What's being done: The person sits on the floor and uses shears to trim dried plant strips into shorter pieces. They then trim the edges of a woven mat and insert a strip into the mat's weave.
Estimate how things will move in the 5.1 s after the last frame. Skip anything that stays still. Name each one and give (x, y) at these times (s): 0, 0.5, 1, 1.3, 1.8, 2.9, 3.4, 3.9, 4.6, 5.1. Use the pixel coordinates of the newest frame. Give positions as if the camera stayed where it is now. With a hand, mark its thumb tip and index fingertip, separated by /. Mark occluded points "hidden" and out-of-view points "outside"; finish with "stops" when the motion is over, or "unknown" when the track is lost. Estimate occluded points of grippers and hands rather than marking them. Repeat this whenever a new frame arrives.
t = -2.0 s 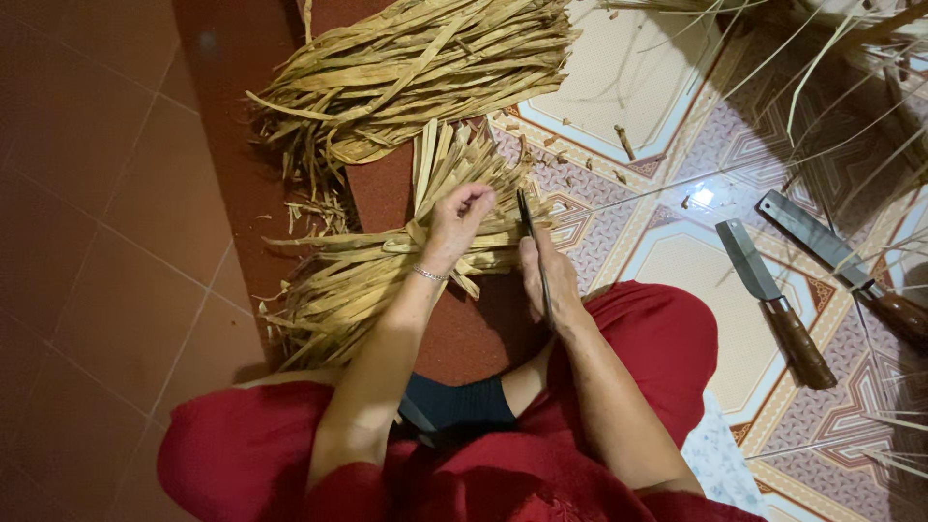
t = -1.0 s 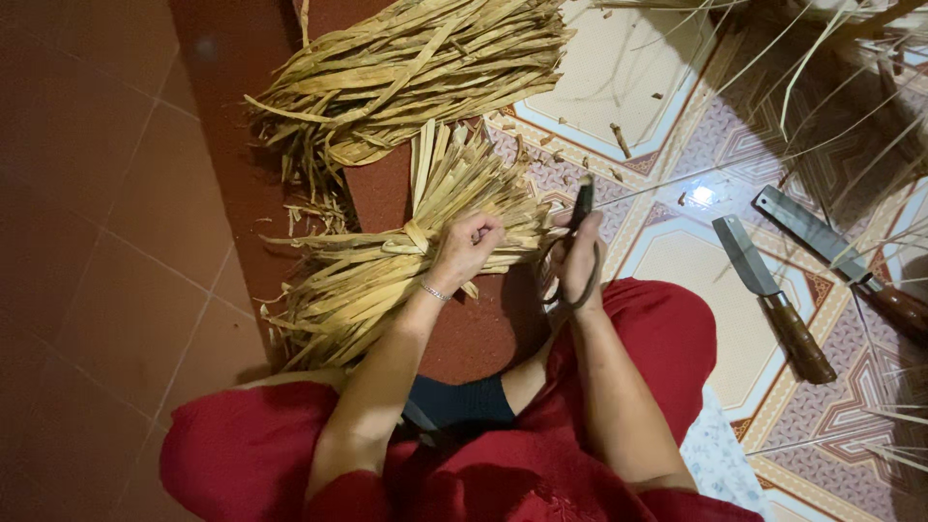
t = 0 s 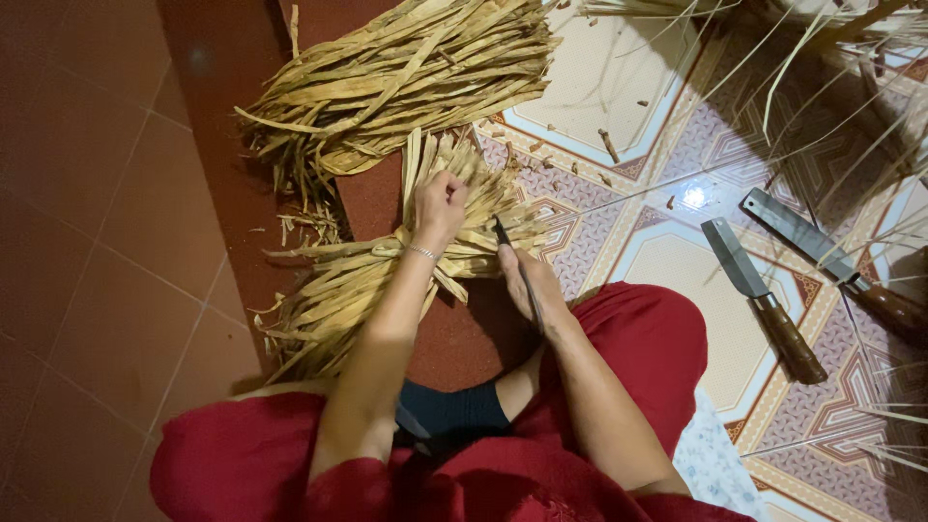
black metal shears: (516, 268) (514, 257) (510, 258) (506, 255) (500, 248) (514, 259) (557, 246) (490, 259) (492, 257) (519, 241)
tied bundle of dried plant strips: (407, 246) (407, 246) (407, 246) (407, 246) (407, 246) (411, 264) (411, 268) (412, 272) (424, 259) (421, 268)
left hand: (464, 185)/(459, 185) (476, 206)/(474, 200) (477, 210)/(480, 197) (484, 222)/(481, 212) (487, 223)/(486, 219) (460, 266)/(432, 207) (467, 270)/(443, 232) (448, 258)/(437, 222) (428, 169)/(433, 165) (467, 210)/(471, 202)
right hand: (506, 251)/(509, 265) (505, 245)/(510, 234) (500, 247)/(505, 233) (493, 250)/(504, 235) (486, 246)/(500, 243) (495, 251)/(509, 234) (535, 237)/(543, 223) (478, 256)/(494, 207) (479, 257)/(490, 213) (510, 238)/(498, 220)

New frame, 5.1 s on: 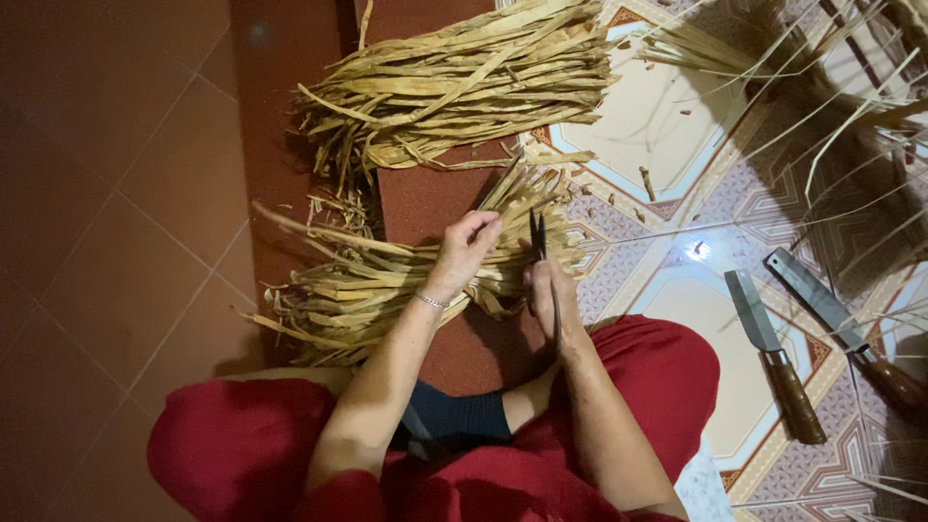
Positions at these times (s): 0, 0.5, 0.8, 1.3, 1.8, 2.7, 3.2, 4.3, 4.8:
black metal shears: (544, 265) (538, 279) (545, 276) (538, 288) (532, 322) (525, 322) (537, 287) (547, 302) (662, 305)
tied bundle of dried plant strips: (450, 276) (455, 278) (455, 297) (460, 298) (460, 298) (460, 298) (460, 298) (460, 298) (454, 308)
loose pile of long dried plant strips: (454, 83) (454, 83) (454, 83) (455, 74) (409, 32) (380, 60) stops
left hand: (498, 227)/(502, 220) (499, 224)/(498, 214) (504, 230)/(510, 219) (478, 146)/(497, 113) (479, 82)/(471, 39) (557, 133)/(550, 127) (359, 204)/(354, 197) (393, 247)/(388, 228) (453, 345)/(487, 287)
right hand: (536, 261)/(526, 242) (524, 274)/(524, 254) (539, 264)/(524, 263) (526, 280)/(518, 284) (517, 312)/(523, 293) (510, 314)/(507, 304) (520, 281)/(518, 282) (553, 281)/(539, 272) (683, 291)/(666, 270)

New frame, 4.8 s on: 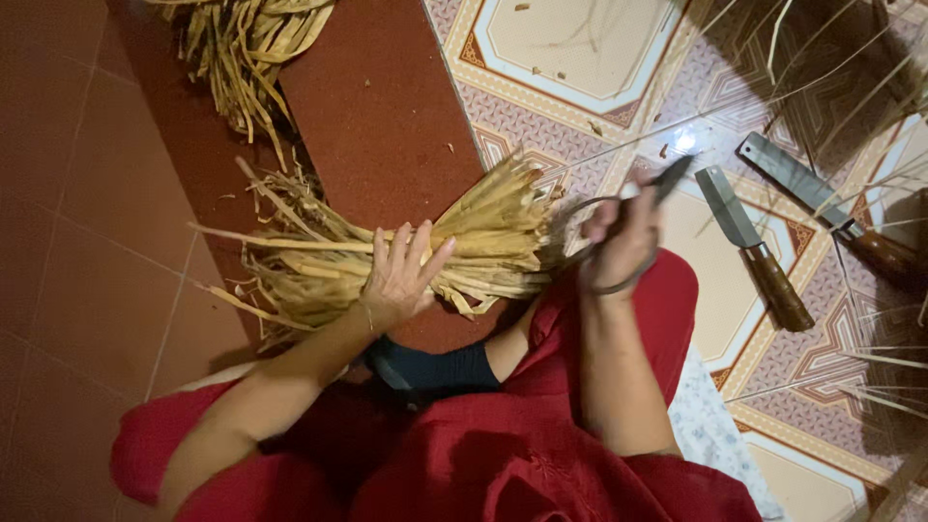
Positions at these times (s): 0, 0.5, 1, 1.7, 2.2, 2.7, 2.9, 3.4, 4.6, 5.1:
black metal shears: (631, 210) (734, 221) (756, 227) (747, 215) (646, 176) (781, 233) (738, 274) outside outside (776, 180)
tied bundle of dried plant strips: (413, 261) (452, 194) (407, 215) (400, 278) (193, 57) (350, 21) (348, 3) (372, 3) stops
woven mat on a wire frame: outside outside outside outside outside outside outside outside (772, 18) (504, 179)
left hand: (430, 296)/(448, 230) (456, 194)/(457, 140) (421, 209)/(443, 160) (410, 256)/(424, 237) (220, 88)/(207, 5) (382, 96)/(401, 31) (381, 81)/(381, 21) outside (398, 54)/(397, 8) (299, 272)/(294, 253)
right hand: (650, 190)/(630, 171) (771, 209)/(766, 183) (784, 205)/(782, 182) (766, 191)/(768, 173) (627, 166)/(634, 157) (739, 217)/(788, 210) (721, 274)/(765, 253) outside outside (737, 188)/(754, 153)

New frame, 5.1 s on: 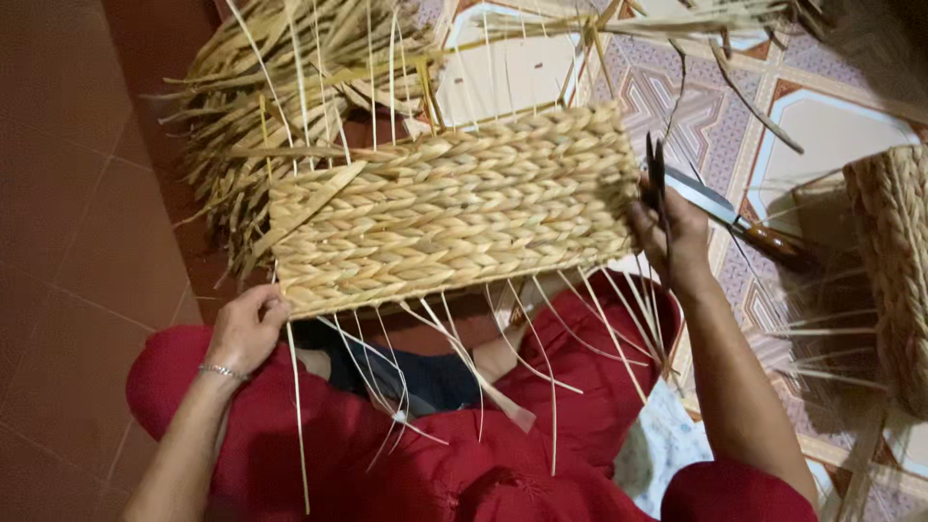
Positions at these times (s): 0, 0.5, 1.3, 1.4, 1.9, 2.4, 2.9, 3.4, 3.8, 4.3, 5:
black metal shears: (658, 196) (717, 221) (694, 255) (691, 253) (687, 243) (612, 223) (609, 224) (702, 222) (728, 242) (693, 230) (501, 205)
woven mat on a wire frame: (457, 215) (463, 214) (461, 225) (461, 225) (461, 225) (461, 225) (461, 225) (461, 225) (468, 228) (472, 218) (477, 220)
left hand: (287, 302)/(284, 288) (492, 224)/(491, 221) (565, 186)/(554, 190) (566, 190)/(555, 191) (548, 184)/(552, 171) (551, 183)/(553, 174) (555, 179)/(558, 174) (534, 203)/(539, 190) (597, 278)/(592, 281) (505, 218)/(505, 225) (418, 191)/(416, 183)
right hand: (632, 205)/(639, 179) (689, 248)/(717, 195) (663, 275)/(697, 226) (657, 273)/(691, 226) (651, 271)/(686, 219) (581, 256)/(600, 193) (583, 246)/(596, 194) (678, 247)/(697, 200) (712, 258)/(735, 217) (671, 250)/(688, 201) (498, 239)/(481, 183)

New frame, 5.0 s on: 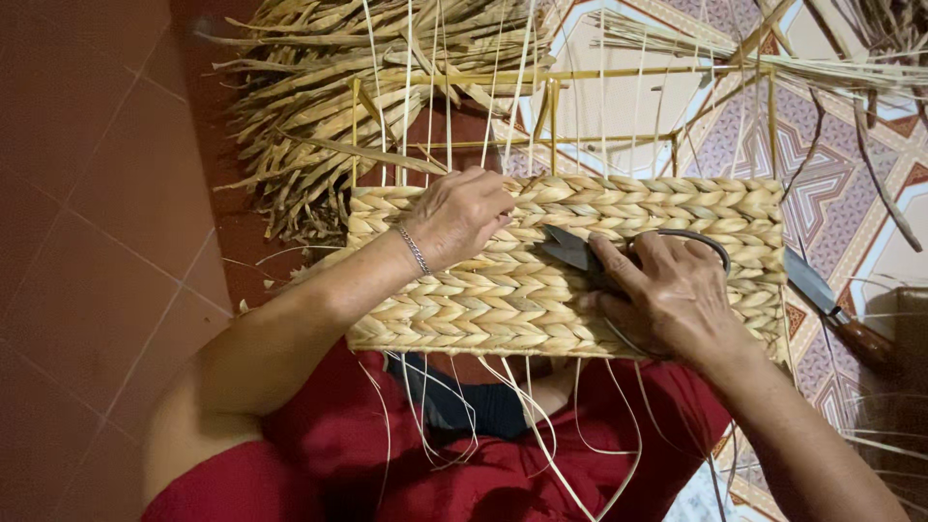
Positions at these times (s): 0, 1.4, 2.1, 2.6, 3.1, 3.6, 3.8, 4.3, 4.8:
black metal shears: (609, 265) (530, 232) (586, 224) (574, 226) (714, 245) (734, 276) (721, 283) (710, 273) (718, 264)
left hand: (506, 219)/(507, 210) (473, 153)/(472, 158) (534, 170)/(524, 170) (526, 158)/(516, 165) (517, 191)/(521, 187) (574, 261)/(576, 262) (563, 240)/(577, 245) (302, 150)/(285, 120) (399, 271)/(385, 270)
right hand: (594, 300)/(592, 235) (508, 261)/(520, 196) (563, 260)/(578, 194) (556, 240)/(569, 189) (684, 264)/(720, 204) (699, 294)/(736, 241) (696, 302)/(730, 249) (700, 295)/(722, 252) (703, 284)/(730, 246)

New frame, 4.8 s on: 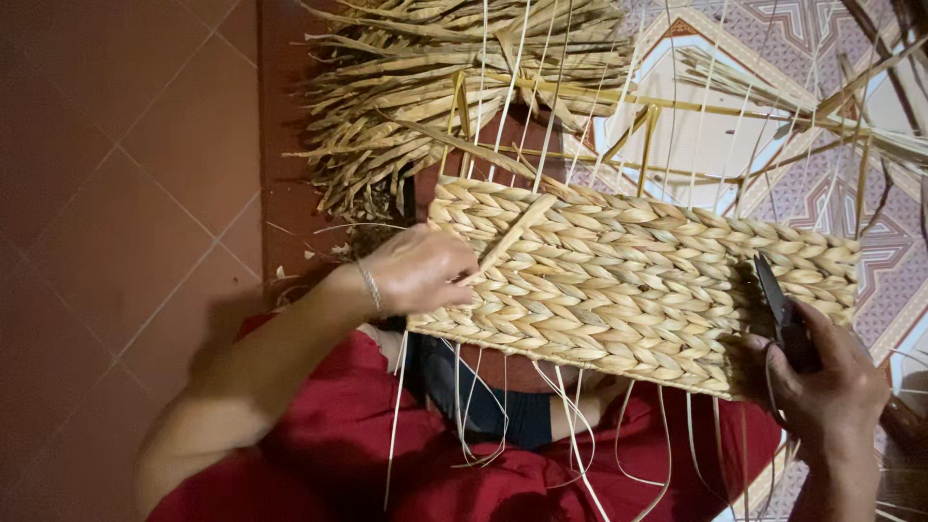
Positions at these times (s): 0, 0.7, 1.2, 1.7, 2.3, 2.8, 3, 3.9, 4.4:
black metal shears: (786, 325) (635, 233) (616, 210) (590, 192) (662, 225) (751, 306) (801, 327) outside (816, 513)
woven mat on a wire frame: (631, 293) (631, 293) (631, 293) (631, 293) (631, 293) (627, 291) (624, 292) (666, 316) (691, 321)
left hand: (469, 276)/(454, 272) (522, 179)/(526, 166) (511, 189)/(518, 190) (512, 191)/(501, 191) (445, 155)/(443, 134) (473, 194)/(442, 200) (464, 191)/(437, 196) (481, 214)/(472, 211) (494, 209)/(484, 207)
right hand: (766, 341)/(803, 309) (621, 283)/(634, 228) (591, 277)/(608, 219) (593, 231)/(577, 188) (652, 287)/(665, 237) (727, 343)/(741, 296) (741, 346)/(758, 301) (787, 490)/(809, 477) unknown

